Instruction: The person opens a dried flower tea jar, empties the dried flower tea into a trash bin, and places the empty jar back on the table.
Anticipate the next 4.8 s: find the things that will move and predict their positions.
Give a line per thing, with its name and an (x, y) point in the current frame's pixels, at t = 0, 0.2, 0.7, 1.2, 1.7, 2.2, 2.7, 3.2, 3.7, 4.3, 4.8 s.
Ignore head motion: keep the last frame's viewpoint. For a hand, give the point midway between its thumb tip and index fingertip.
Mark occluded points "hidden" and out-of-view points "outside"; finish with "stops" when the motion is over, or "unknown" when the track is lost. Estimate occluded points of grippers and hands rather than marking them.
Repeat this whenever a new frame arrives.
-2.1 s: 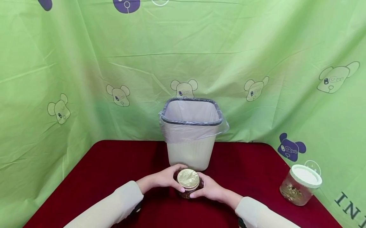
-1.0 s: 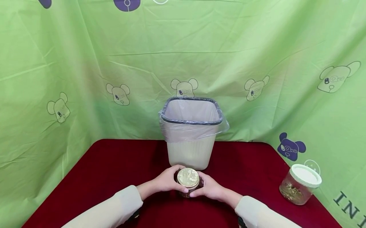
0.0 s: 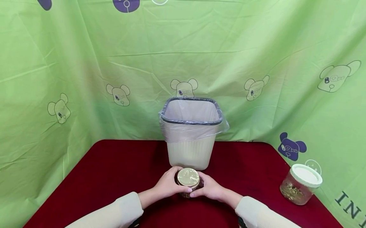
round gold jar lid: (188, 177) (188, 176) (184, 171) (178, 168) (170, 167) (167, 170) (166, 174) (167, 176) (168, 177) stops
left hand: (191, 181) (191, 180) (187, 174) (180, 171) (173, 170) (169, 172) (169, 177) (169, 180) (170, 181) (170, 184) (170, 184)

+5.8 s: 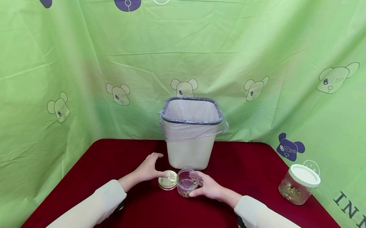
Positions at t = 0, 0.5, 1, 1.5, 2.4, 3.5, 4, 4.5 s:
small clear jar of dried flower tea: (187, 184) (187, 184) (187, 184) (187, 184) (187, 184) (188, 184) (188, 183) (194, 177)
left hand: (168, 166) (165, 149) (163, 131) (161, 112) (168, 106) stops
right hand: (193, 184) (193, 184) (194, 184) (194, 184) (193, 184) (194, 185) (194, 184) (200, 179)

